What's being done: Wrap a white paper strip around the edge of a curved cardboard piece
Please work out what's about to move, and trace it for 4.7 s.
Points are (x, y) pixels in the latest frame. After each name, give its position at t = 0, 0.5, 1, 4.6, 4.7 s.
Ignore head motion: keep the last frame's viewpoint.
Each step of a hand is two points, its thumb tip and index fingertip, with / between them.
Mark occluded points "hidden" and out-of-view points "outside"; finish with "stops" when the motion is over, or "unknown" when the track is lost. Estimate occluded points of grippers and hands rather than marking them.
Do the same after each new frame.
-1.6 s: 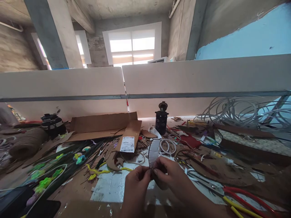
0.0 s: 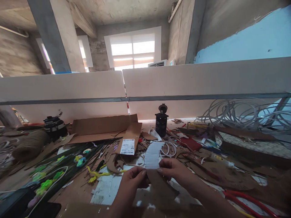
curved cardboard piece partly wrapped in white paper: (152, 168) (152, 169) (152, 169) (155, 188) (156, 187)
left hand: (149, 170)/(149, 173) (150, 170)/(149, 175) (149, 171)/(147, 175) (133, 179)/(134, 173) (141, 183)/(137, 176)
right hand: (156, 170)/(159, 172) (156, 169)/(160, 172) (158, 168)/(161, 173) (160, 168)/(165, 174) (159, 174)/(166, 181)

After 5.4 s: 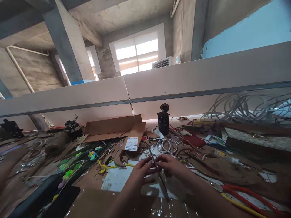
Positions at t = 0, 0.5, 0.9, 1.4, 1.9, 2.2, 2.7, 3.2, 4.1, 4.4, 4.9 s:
curved cardboard piece partly wrapped in white paper: (157, 169) (153, 161) (156, 161) (154, 168) (155, 168) (154, 169) (154, 169) (155, 168) (156, 170) stops
left hand: (153, 161)/(153, 158) (153, 159)/(154, 153) (155, 158)/(157, 150) (150, 160)/(152, 152) (152, 164)/(153, 151) (152, 164)/(152, 151) (153, 164)/(153, 151) (152, 164)/(153, 152) (154, 165)/(154, 169) stops
right hand: (156, 163)/(156, 164) (156, 160)/(157, 161) (156, 156)/(158, 157) (152, 163)/(156, 164) (152, 164)/(157, 164) (153, 166)/(157, 165) stops

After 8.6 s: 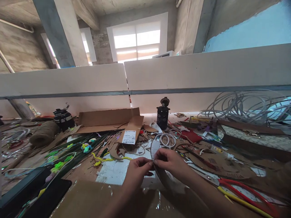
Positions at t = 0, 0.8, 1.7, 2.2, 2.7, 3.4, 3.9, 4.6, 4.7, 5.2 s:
curved cardboard piece partly wrapped in white paper: (156, 165) (157, 165) (157, 165) (156, 165) (157, 165) (156, 165) (157, 165) (153, 159) (151, 158) (152, 157)
left hand: (156, 162)/(155, 165) (156, 163)/(157, 167) (156, 163)/(157, 167) (156, 163)/(155, 167) (158, 163)/(156, 166) (157, 163)/(155, 167) (156, 163)/(155, 166) (150, 158)/(149, 161) (147, 156)/(146, 158) (149, 156)/(149, 158)
right hand: (156, 162)/(156, 163) (156, 163)/(157, 163) (158, 163)/(157, 163) (158, 164)/(156, 163) (156, 164)/(156, 163) (157, 164)/(156, 163) (158, 164)/(156, 163) (162, 159)/(162, 159) (165, 155)/(165, 156) (161, 154)/(160, 155)

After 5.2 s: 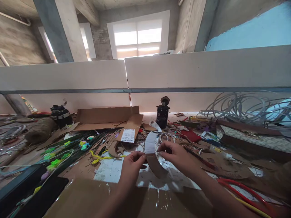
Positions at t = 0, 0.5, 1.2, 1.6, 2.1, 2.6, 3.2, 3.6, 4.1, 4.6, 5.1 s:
curved cardboard piece partly wrapped in white paper: (151, 156) (156, 161) stops
left hand: (148, 155)/(148, 157) (154, 158)/(155, 157) (155, 159)/(157, 158) (156, 159)/(156, 160) (156, 160)/(157, 159) (156, 159)/(156, 159) stops
right hand: (160, 153)/(160, 154) (154, 156)/(156, 157) (154, 157)/(157, 158) (153, 158)/(156, 159) stops

